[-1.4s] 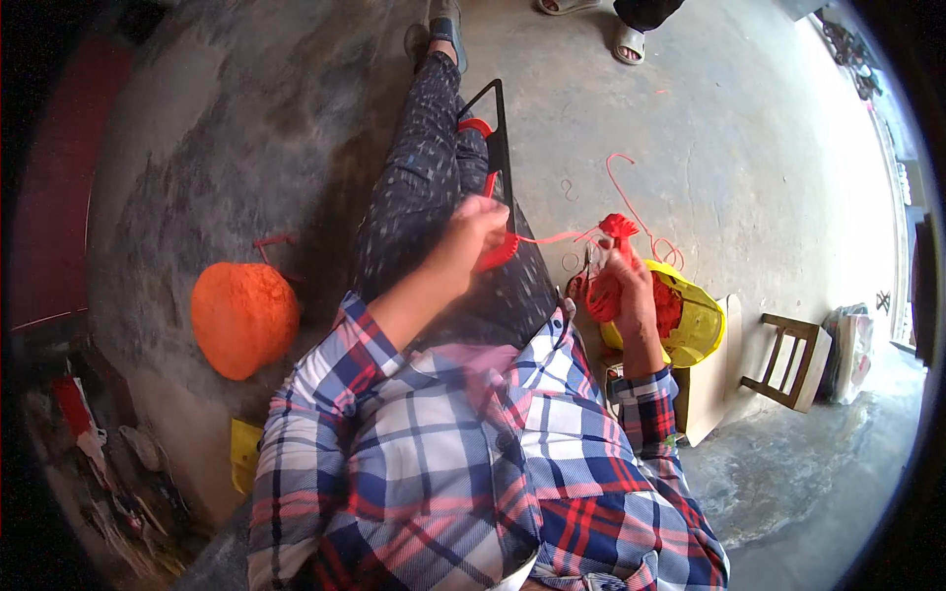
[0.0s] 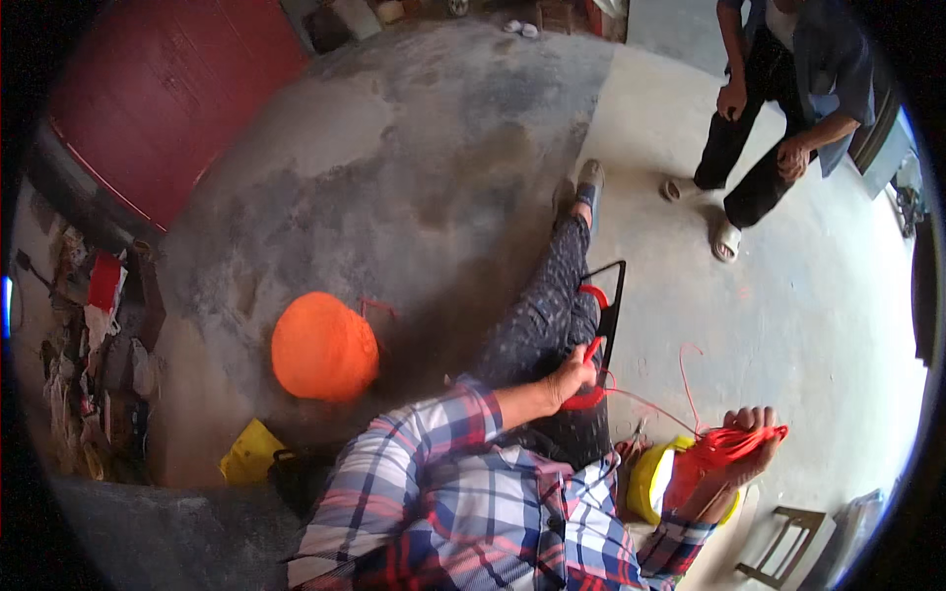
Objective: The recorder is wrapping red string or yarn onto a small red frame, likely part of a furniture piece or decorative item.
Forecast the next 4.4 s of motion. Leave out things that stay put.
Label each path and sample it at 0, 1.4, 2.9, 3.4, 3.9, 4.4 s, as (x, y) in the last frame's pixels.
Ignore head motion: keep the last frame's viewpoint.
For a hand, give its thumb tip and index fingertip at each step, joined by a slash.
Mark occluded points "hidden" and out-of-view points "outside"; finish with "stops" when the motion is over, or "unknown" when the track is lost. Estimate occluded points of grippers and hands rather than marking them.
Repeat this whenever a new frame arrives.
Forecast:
bundle of red string: (732, 443) (588, 383) (616, 377) (604, 370) (736, 409) (642, 405)
left hand: (593, 376)/(596, 345) (581, 368)/(581, 374) (616, 371)/(624, 362) (583, 366)/(586, 352) (592, 370)/(594, 345) (590, 387)/(594, 351)
right hand: (771, 433)/(764, 426) (594, 385)/(595, 366) (620, 398)/(594, 402) (598, 381)/(605, 363) (766, 410)/(768, 387) (626, 402)/(631, 387)

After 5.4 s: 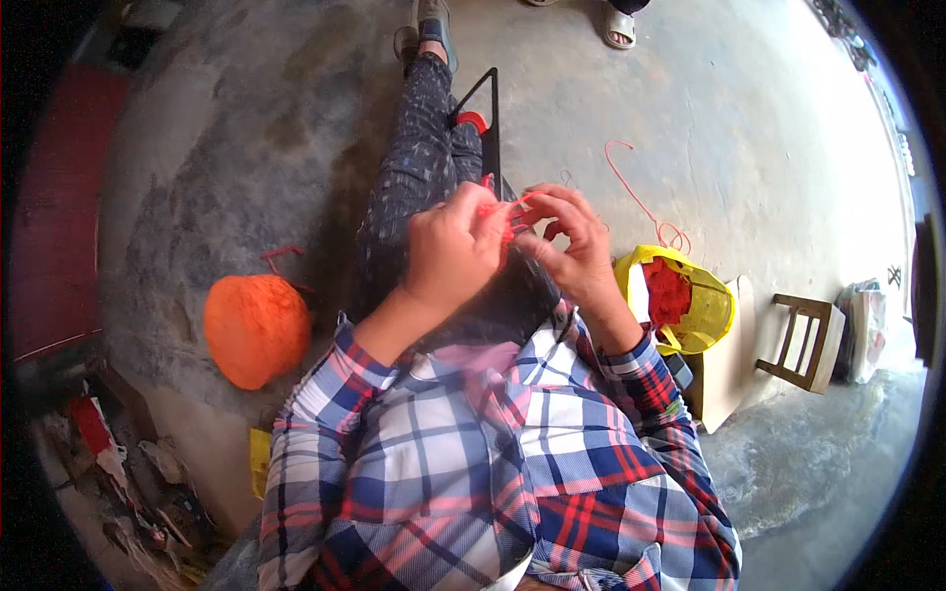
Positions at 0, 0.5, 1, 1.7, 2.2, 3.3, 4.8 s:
bundle of red string: (510, 225) (742, 252) (791, 298) (469, 210) (659, 231) (652, 261) (643, 263)
left hand: (496, 203)/(488, 207) (499, 205)/(511, 217) (498, 240)/(499, 229) (462, 196)/(484, 179) (494, 228)/(498, 198) (527, 221)/(516, 206) (536, 251)/(534, 236)
right hand: (524, 238)/(528, 202) (765, 228)/(748, 224) (808, 290)/(794, 279) (573, 218)/(559, 213) (701, 237)/(697, 213) (663, 279)/(636, 252) (666, 251)/(640, 251)

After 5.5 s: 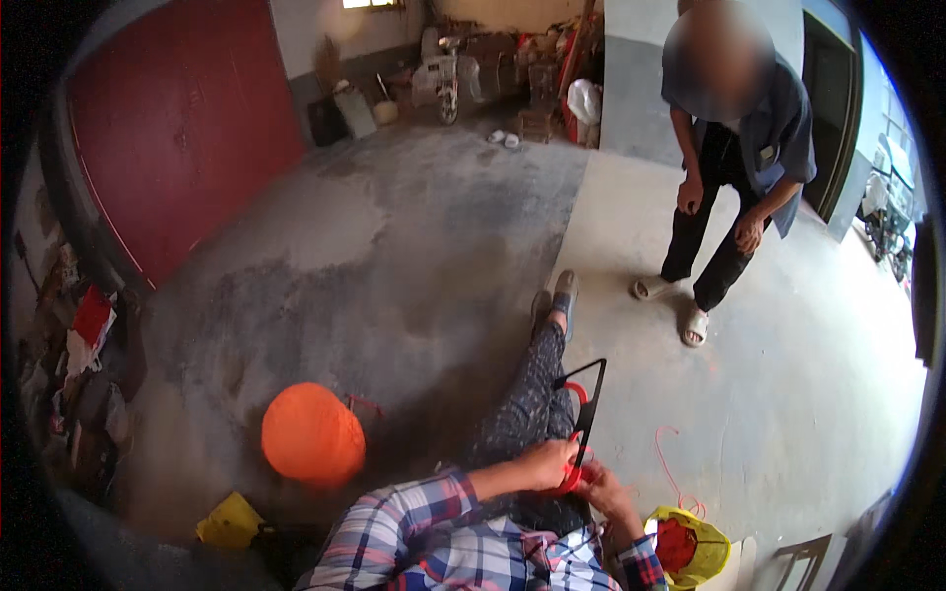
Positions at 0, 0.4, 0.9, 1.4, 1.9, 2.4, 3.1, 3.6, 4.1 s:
bundle of red string: (584, 477) (686, 467) (612, 471) (661, 468) (568, 460) (739, 472) (599, 489) (571, 463) (724, 477)
left hand: (567, 471)/(572, 460) (562, 454)/(570, 440) (565, 464)/(574, 451) (579, 472)/(595, 440) (559, 431)/(550, 436) (568, 437)/(569, 450) (602, 486)/(606, 478) (556, 462)/(564, 450) (565, 462)/(574, 440)
right hand: (568, 481)/(569, 472) (711, 462)/(708, 447) (598, 466)/(601, 457) (670, 478)/(642, 474) (575, 467)/(584, 444) (763, 447)/(748, 444) (617, 489)/(573, 489) (568, 474)/(570, 462) (748, 468)/(741, 449)

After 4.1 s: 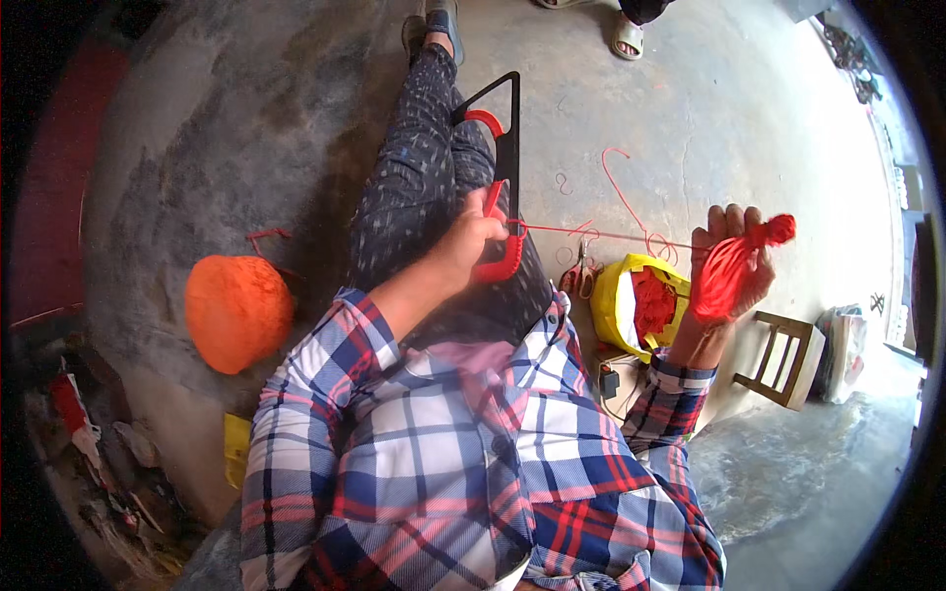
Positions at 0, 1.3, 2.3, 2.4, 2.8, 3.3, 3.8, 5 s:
black frame partly wrapped in red string: (504, 176) (500, 175) (499, 171) (498, 172) (497, 172) (508, 152) (499, 170) (511, 177)
bundle of red string: (735, 263) (510, 253) (566, 221) (549, 227) (651, 266) (534, 228) (528, 217) (614, 259)
left hand: (500, 230)/(504, 194) (481, 217)/(478, 235) (497, 208)/(482, 179) (495, 204)/(489, 180) (503, 215)/(492, 187) (537, 226)/(549, 204) (489, 212)/(488, 188) (499, 225)/(507, 196)
right hand: (766, 258)/(754, 226) (524, 260)/(516, 235) (559, 213)/(551, 200) (537, 218)/(532, 213) (637, 252)/(641, 258) (571, 256)/(516, 263) (534, 226)/(536, 215) (581, 261)/(598, 248)

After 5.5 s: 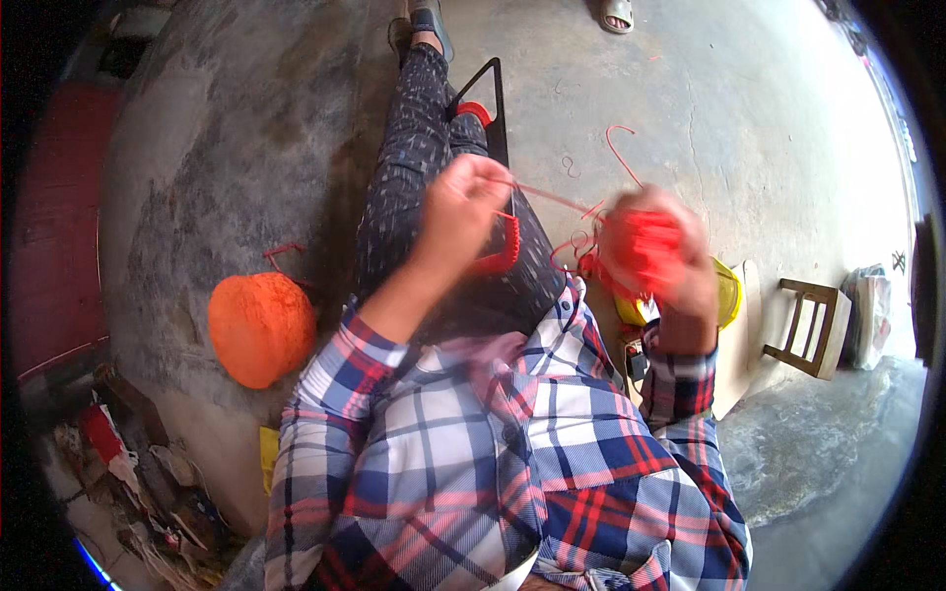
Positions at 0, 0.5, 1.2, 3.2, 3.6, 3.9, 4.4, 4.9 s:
bundle of red string: (645, 248) (509, 211) (540, 222) (730, 247) (570, 235) (586, 275) (577, 243) (516, 206)
left hand: (506, 183)/(505, 176) (499, 164)/(506, 189) (503, 199)/(513, 179) (505, 216)/(510, 192) (507, 212)/(510, 189) (505, 224)/(511, 193) (479, 201)/(474, 192) (505, 200)/(499, 198)
right hand: (637, 273)/(627, 225) (524, 231)/(526, 191) (529, 217)/(516, 204) (739, 218)/(730, 212) (551, 219)/(556, 206) (578, 243)/(584, 225) (559, 254)/(556, 228) (512, 231)/(514, 184)

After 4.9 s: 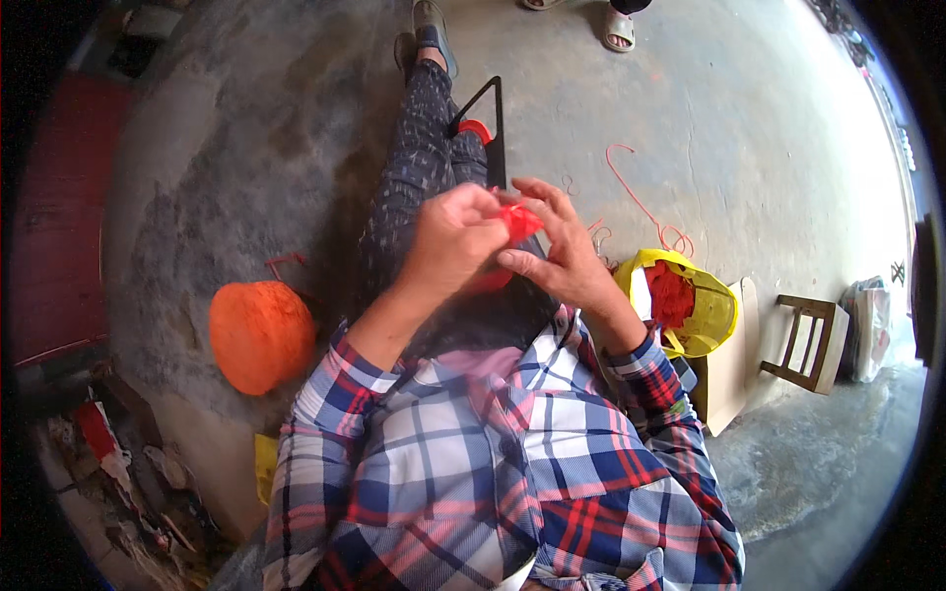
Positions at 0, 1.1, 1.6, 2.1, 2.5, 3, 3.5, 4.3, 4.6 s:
black frame partly wrapped in red string: (495, 170) (504, 185) (497, 152) (500, 182) (500, 183) (520, 189) (515, 195) (511, 182) (511, 186)
bundle of red string: (514, 225) (596, 259) (490, 179) (516, 243) (506, 245) (585, 214) (646, 274) (780, 276) (679, 237)
left hand: (503, 218)/(498, 216) (503, 213)/(507, 204) (470, 161)/(474, 131) (501, 247)/(500, 229) (507, 235)/(505, 213) (522, 239)/(520, 217) (517, 247)/(513, 226) (537, 270)/(545, 206) (502, 199)/(496, 196)
right hand: (510, 249)/(513, 203) (584, 239)/(590, 244) (583, 245)/(538, 260) (520, 251)/(514, 235) (540, 256)/(538, 249) (596, 221)/(595, 210) (653, 235)/(657, 224) (820, 249)/(810, 230) (691, 251)/(687, 225)

